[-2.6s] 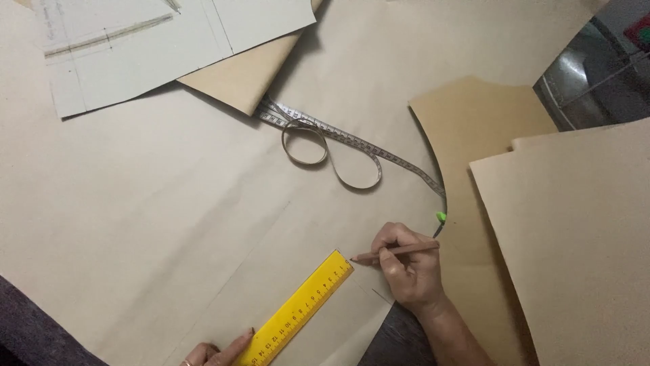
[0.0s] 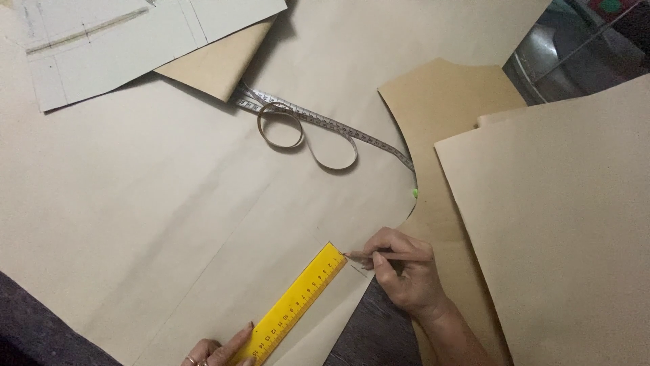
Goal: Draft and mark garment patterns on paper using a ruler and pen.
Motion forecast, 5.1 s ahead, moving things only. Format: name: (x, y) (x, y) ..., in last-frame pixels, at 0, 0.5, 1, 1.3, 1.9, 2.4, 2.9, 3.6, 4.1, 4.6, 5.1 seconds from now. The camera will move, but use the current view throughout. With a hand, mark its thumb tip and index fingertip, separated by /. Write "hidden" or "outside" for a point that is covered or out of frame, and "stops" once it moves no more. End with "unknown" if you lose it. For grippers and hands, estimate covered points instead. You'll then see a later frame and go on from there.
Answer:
yellow ruler: (260, 344) (258, 344) (257, 345) (202, 308) (57, 327) outside (5, 207) outside stops
brown pencil: (389, 256) (399, 252) (400, 252) (396, 238) (301, 264) (123, 350) (160, 219) (182, 146) (255, 24) hidden hidden
stack of grey and tan bodice patterns: (162, 33) (162, 33) (162, 33) (162, 33) (162, 33) (162, 33) (162, 33) (162, 33) outside outside outside
right hand: (376, 254)/(367, 257) (384, 249)/(377, 255) (387, 248)/(380, 255) (383, 237)/(367, 223) (273, 306)/(268, 277) outside/(78, 358) (141, 241)/(129, 218) (152, 148)/(167, 129) (202, 10)/(254, 26) outside outside

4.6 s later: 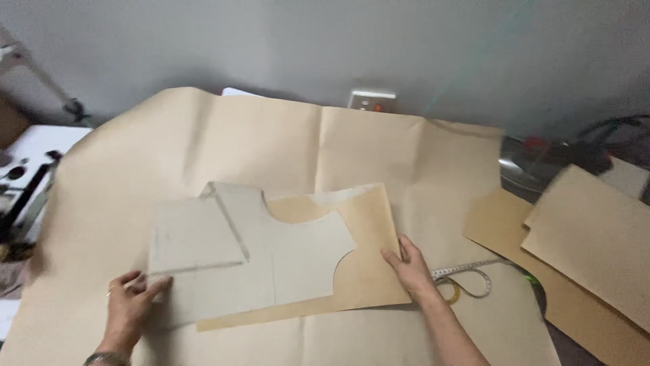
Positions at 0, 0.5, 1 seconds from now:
stack of grey and tan bodice patterns: (276, 259) outside (265, 155)
left hand: (166, 281)/(142, 275) outside (153, 266)/(157, 267)
right hand: (382, 248)/(388, 233) (331, 265)/(328, 251) (417, 271)/(402, 264)

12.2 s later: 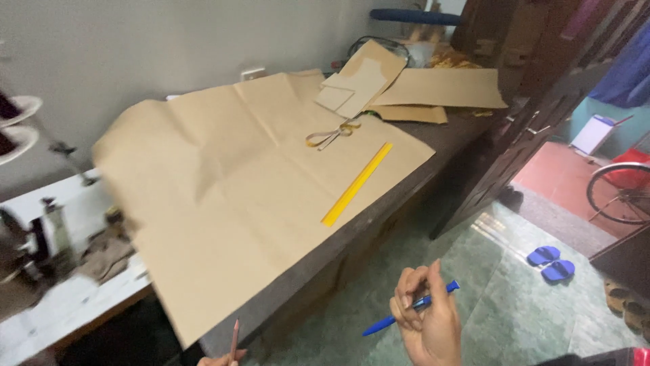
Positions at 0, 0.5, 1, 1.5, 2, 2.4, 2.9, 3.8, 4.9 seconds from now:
yellow ruler: (359, 183) (359, 183) (359, 183) (359, 183) (359, 183) (359, 183) (359, 183) (378, 174) (347, 150)
brown pencil: (234, 344) (243, 288) (251, 240) (133, 266) (95, 299) (84, 319) hidden hidden hidden
blue ballpoint pen: (410, 309) (384, 179) (360, 149) (310, 139) (287, 149) (287, 152) (311, 143) (400, 134) (395, 104)
right hand: (435, 262)/(407, 292) (430, 147)/(386, 166) (375, 138)/(354, 147) (310, 132)/(303, 139) (286, 142)/(282, 149) (287, 145)/(281, 151) (312, 137)/(306, 143) (401, 146)/(393, 135) (395, 106)/(390, 106)

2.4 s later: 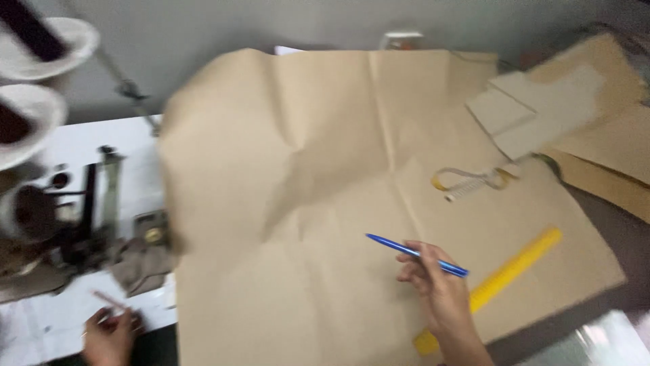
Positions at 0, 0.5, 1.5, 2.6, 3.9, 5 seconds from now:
yellow ruler: (491, 288) (491, 288) (527, 286) (494, 222) (501, 216) (505, 212)
blue ballpoint pen: (417, 255) (462, 249) (603, 255) (607, 177) (609, 183) (605, 189)
left hand: (131, 311)/(109, 313) (204, 309)/(199, 312) (467, 294)/(451, 298) (513, 216)/(505, 216) (513, 210)/(506, 210) (517, 205)/(509, 207)
right hand: (425, 248)/(408, 243) (471, 243)/(452, 239) (595, 281)/(591, 254) (606, 182)/(594, 176) (598, 185)/(593, 185) (594, 190)/(589, 193)

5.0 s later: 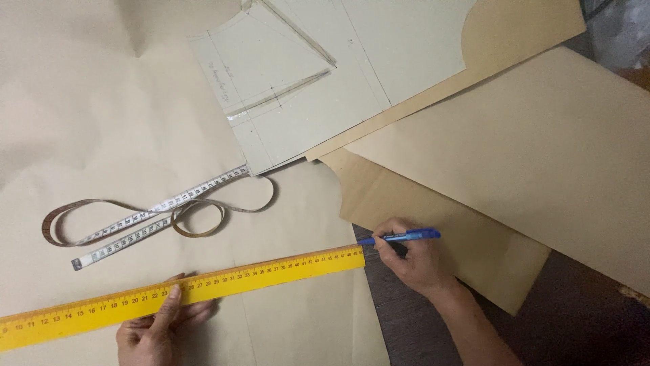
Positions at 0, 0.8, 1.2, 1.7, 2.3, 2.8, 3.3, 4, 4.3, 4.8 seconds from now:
yellow ruler: (171, 296) (170, 297) (171, 295) (172, 294) (170, 293) (172, 290) (174, 289) (174, 287) stops
blue ballpoint pen: (400, 238) (399, 240) (397, 239) (394, 237) (396, 238) (386, 240) (379, 244) (373, 243) (369, 245) (359, 247)
left hand: (181, 289)/(190, 282) (181, 290)/(188, 280) (182, 288)/(189, 280) (184, 288)/(188, 279) (181, 288)/(188, 278) (182, 286)/(190, 279) (183, 282)/(192, 279) (184, 280)/(192, 272) (186, 278)/(193, 270) (190, 276)/(198, 269)
right hand: (379, 241)/(376, 241) (377, 242)/(376, 244) (377, 241)/(374, 243) (373, 241)/(373, 243) (374, 242)/(373, 243) (364, 245)/(364, 248) (358, 248)/(357, 249) (352, 247)/(352, 249) (347, 250)/(346, 251) (337, 252)/(336, 253)

